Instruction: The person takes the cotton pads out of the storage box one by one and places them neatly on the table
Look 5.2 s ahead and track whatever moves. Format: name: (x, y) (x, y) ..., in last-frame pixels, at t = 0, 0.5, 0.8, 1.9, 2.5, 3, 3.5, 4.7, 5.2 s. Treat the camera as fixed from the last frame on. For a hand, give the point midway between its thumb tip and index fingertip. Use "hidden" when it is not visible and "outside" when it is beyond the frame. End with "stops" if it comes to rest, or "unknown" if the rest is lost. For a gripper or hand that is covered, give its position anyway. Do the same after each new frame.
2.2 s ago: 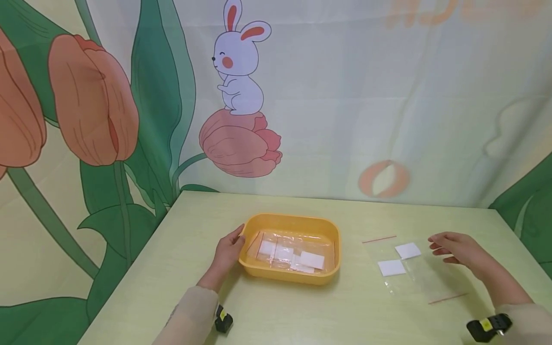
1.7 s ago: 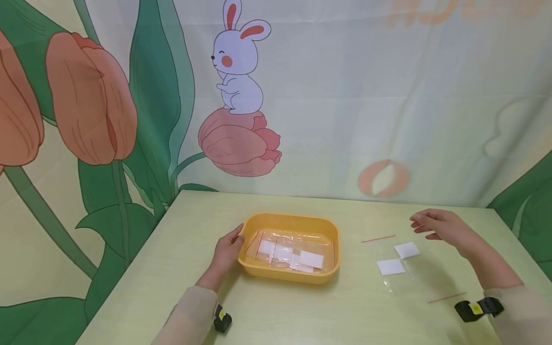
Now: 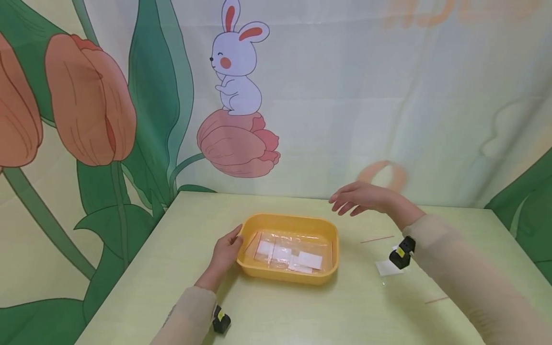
clear zip bag with cotton pad: (308, 257) (308, 257) (308, 257) (308, 257) (309, 258) (309, 258) (309, 257) (306, 253) (300, 248)
right hand: (320, 199) (304, 203) (297, 207) (286, 225) (288, 230) (294, 234) (298, 237) (292, 231) (286, 226)

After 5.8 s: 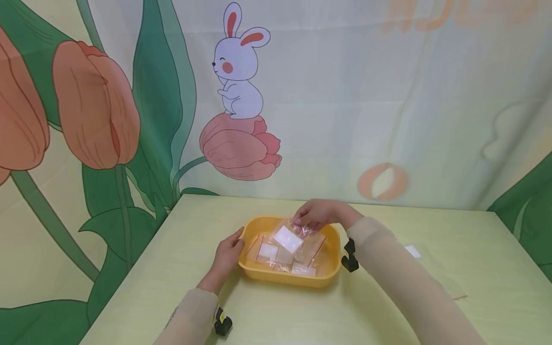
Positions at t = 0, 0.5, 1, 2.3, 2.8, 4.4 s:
clear zip bag with cotton pad: (299, 242) (305, 235) (319, 232) (378, 253) (403, 265) (437, 282)
right hand: (287, 219) (293, 213) (310, 211) (361, 233) (386, 244) (415, 261)

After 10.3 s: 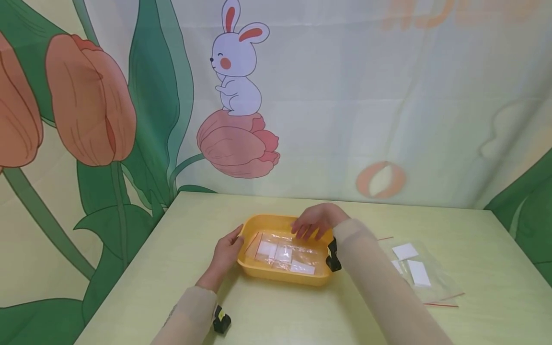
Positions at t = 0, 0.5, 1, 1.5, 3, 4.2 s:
clear zip bag with cotton pad: (297, 257) (297, 257) (297, 257) (295, 255) (292, 234) (326, 233)
right hand: (285, 225) (288, 232) (289, 240) (288, 238) (285, 214) (322, 218)

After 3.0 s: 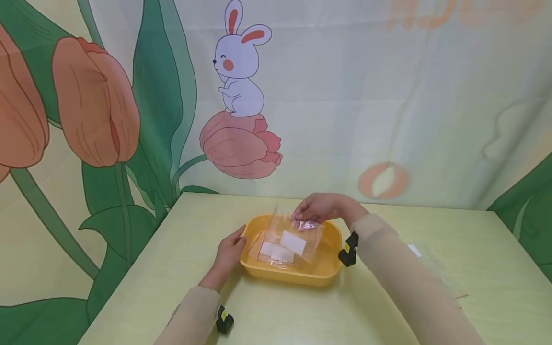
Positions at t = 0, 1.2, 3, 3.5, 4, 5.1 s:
clear zip bag with cotton pad: (294, 235) (328, 234) (419, 284) (419, 287) (420, 289) (416, 285)
right hand: (287, 215) (325, 219) (401, 264) unknown

